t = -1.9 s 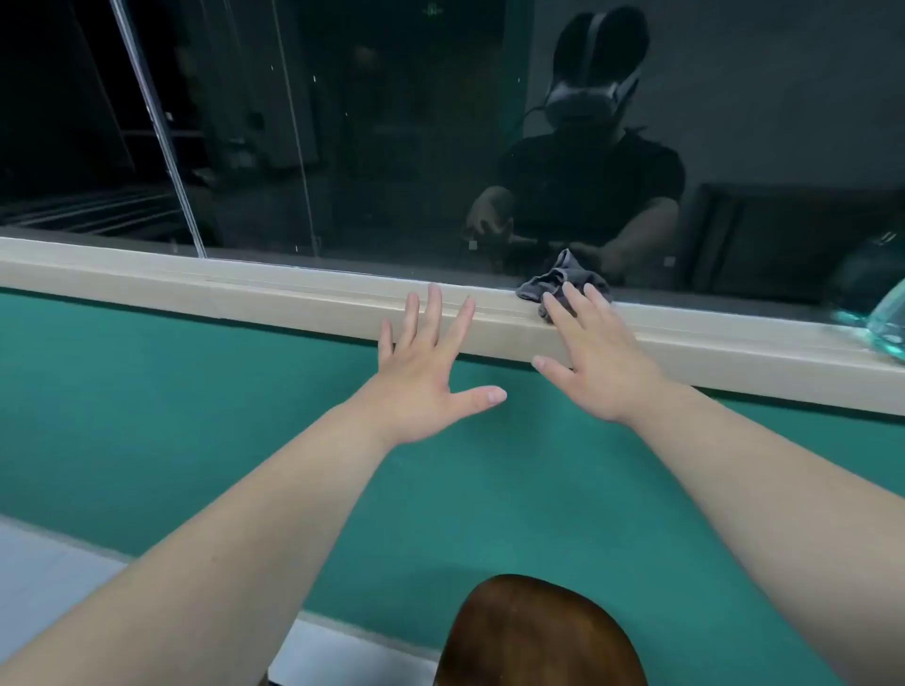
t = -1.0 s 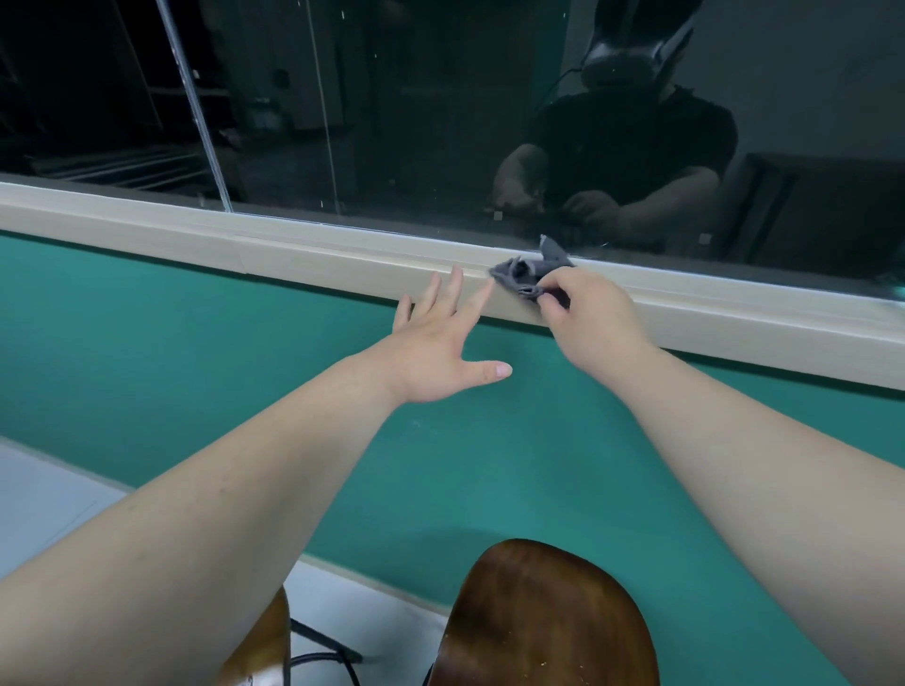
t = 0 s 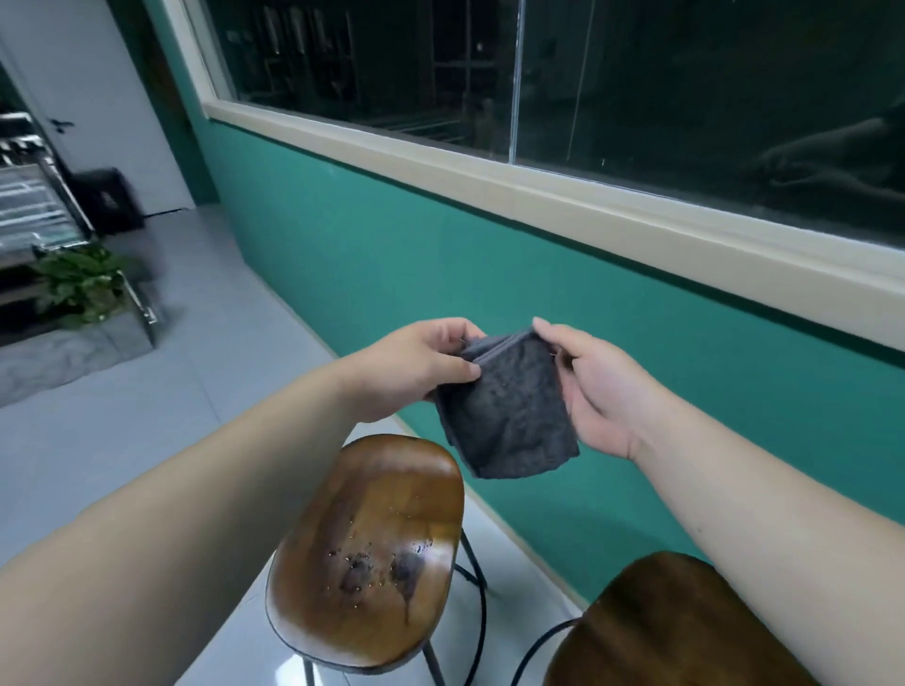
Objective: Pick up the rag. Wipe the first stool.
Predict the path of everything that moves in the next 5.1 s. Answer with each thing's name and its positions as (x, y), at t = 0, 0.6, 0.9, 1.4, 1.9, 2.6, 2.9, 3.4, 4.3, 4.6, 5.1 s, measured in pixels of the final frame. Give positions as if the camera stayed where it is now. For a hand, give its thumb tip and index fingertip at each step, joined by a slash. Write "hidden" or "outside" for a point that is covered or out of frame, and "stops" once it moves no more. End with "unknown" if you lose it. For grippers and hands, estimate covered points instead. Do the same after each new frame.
dark gray rag: (509, 406) (418, 456) (401, 455) (447, 504) (431, 491) (422, 443) (423, 444) (429, 518) (414, 545) (423, 497) (415, 454)
left hand: (480, 373)/(485, 358) (393, 422)/(402, 384) (344, 408)/(346, 399) (307, 471)/(312, 453) (316, 496)/(311, 461) (326, 495)/(321, 467) (323, 499)/(320, 466) (326, 520)/(321, 484) (336, 550)/(324, 503) (333, 552)/(320, 501) (335, 559)/(324, 500)
right hand: (524, 330)/(500, 349) (426, 404)/(392, 410) (422, 404)/(393, 412) (464, 461)/(464, 486) (419, 494)/(434, 486) (417, 443)/(428, 425) (416, 447)/(428, 426) (415, 528)/(427, 501) (389, 555)/(409, 519) (400, 506)/(418, 478) (402, 463)/(424, 435)

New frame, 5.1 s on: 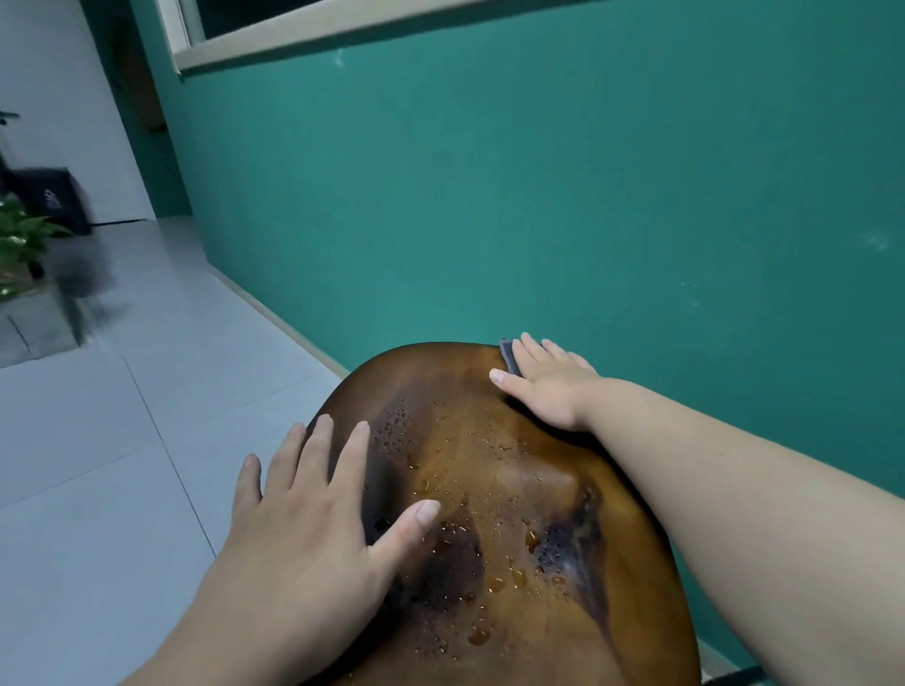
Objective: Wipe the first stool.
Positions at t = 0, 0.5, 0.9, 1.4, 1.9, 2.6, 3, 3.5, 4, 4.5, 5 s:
dark gray rag: (513, 356) (572, 411) (590, 472) (556, 427) (517, 365) (519, 365) (537, 419) (497, 406) (455, 350) (437, 349) (483, 404)
left hand: (422, 507)/(366, 402) (421, 488)/(358, 413) (435, 501)/(363, 416) (406, 441)/(357, 370) (410, 454)/(362, 367) (412, 449)/(367, 370) (411, 451)/(363, 375) (412, 444)/(357, 362) (401, 444)/(355, 359) (402, 437)/(352, 360) (394, 428)/(334, 361)
right hand: (493, 369)/(516, 338) (523, 442)/(532, 400) (541, 531)/(546, 448) (502, 464)/(505, 411) (471, 390)/(480, 354) (466, 390)/(483, 352) (480, 467)/(496, 407) (430, 458)/(455, 393) (398, 378)/(422, 336) (399, 371)/(425, 334) (425, 451)/(440, 392)

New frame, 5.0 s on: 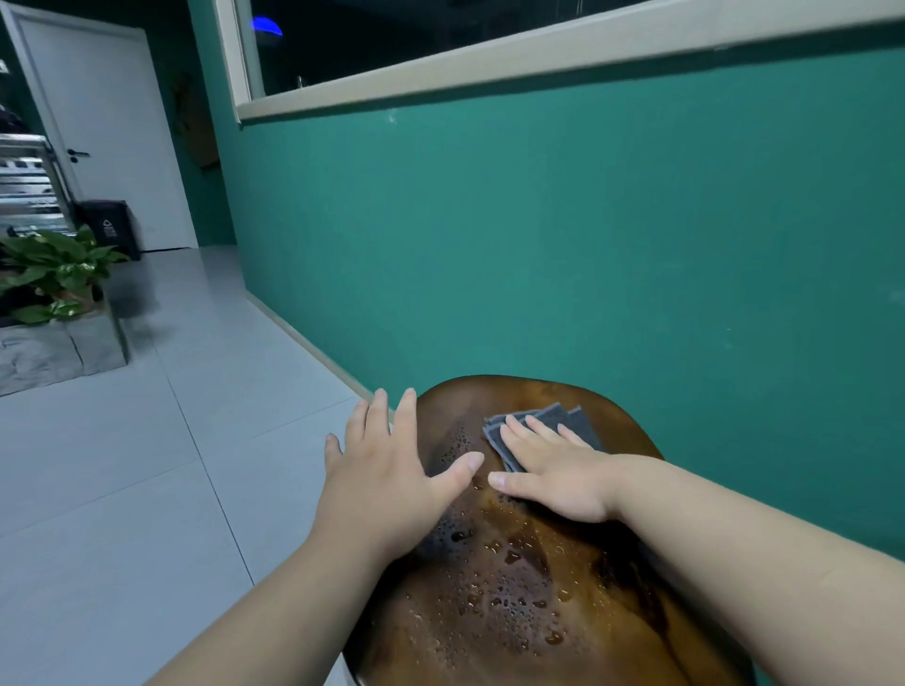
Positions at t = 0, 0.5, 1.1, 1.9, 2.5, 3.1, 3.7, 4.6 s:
dark gray rag: (539, 433) (536, 448) (467, 382) (523, 426) (654, 568) (630, 553) (638, 536) (634, 615)
left hand: (476, 450)/(411, 389) (455, 431)/(395, 382) (458, 439)/(400, 383) (467, 443)/(408, 394) (469, 441)/(405, 398) (469, 444)/(412, 401) (463, 437)/(407, 399) (435, 487)/(398, 420)
right hand: (490, 473)/(497, 420) (487, 499)/(490, 435) (419, 404)/(432, 373) (486, 454)/(484, 420) (630, 657)/(588, 545) (594, 583)/(578, 503) (600, 566)/(589, 487) (595, 655)/(570, 545)

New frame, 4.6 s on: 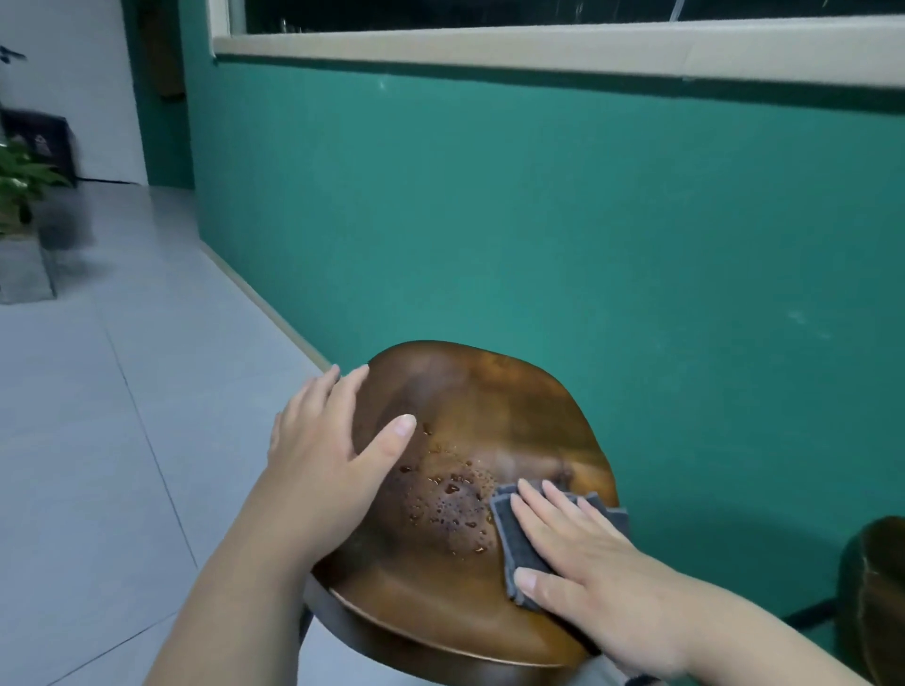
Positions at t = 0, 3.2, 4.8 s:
dark gray rag: (549, 535) hidden (475, 500)

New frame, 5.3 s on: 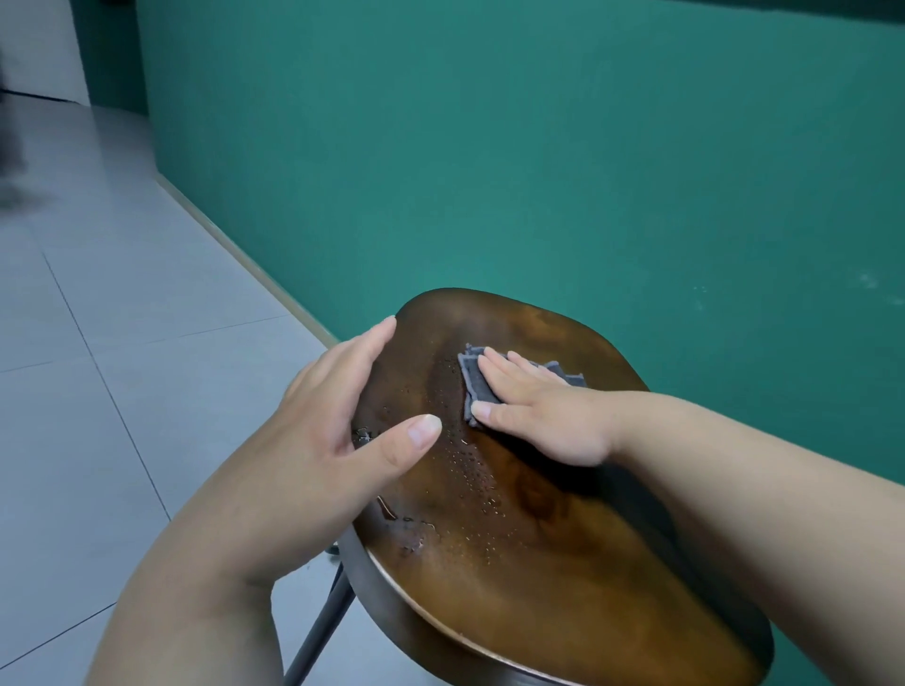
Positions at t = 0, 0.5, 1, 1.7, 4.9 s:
dark gray rag: (502, 380) (471, 316) (465, 291) (398, 345) (506, 408)
left hand: (439, 417)/(408, 297) (408, 411)/(375, 284) (389, 397)/(362, 277) (388, 391)/(366, 272) (476, 411)/(433, 289)
right hand: (472, 402)/(478, 352) (444, 330)/(457, 300) (428, 294)/(457, 300) (358, 373)/(372, 322) (483, 460)/(459, 395)

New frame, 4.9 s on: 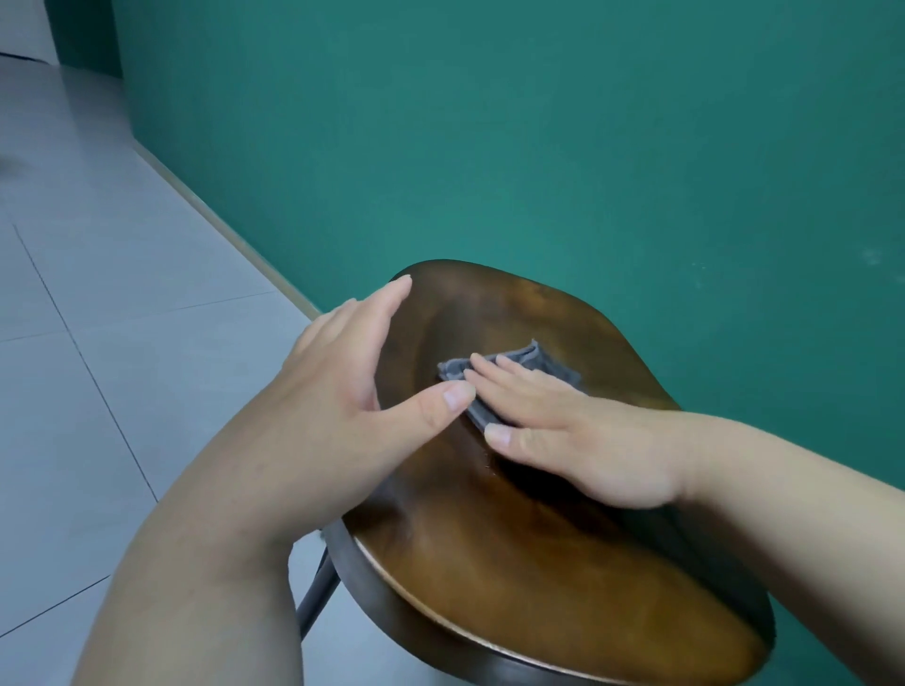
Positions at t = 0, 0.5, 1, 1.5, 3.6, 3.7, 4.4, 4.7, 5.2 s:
dark gray rag: (502, 382) (473, 387) (443, 392) (422, 280) hidden hidden (542, 288) (516, 321) (612, 457)
left hand: (473, 381)/(427, 251) (472, 368)/(434, 260) (426, 343)/(400, 252) (368, 325)/(357, 270) unknown

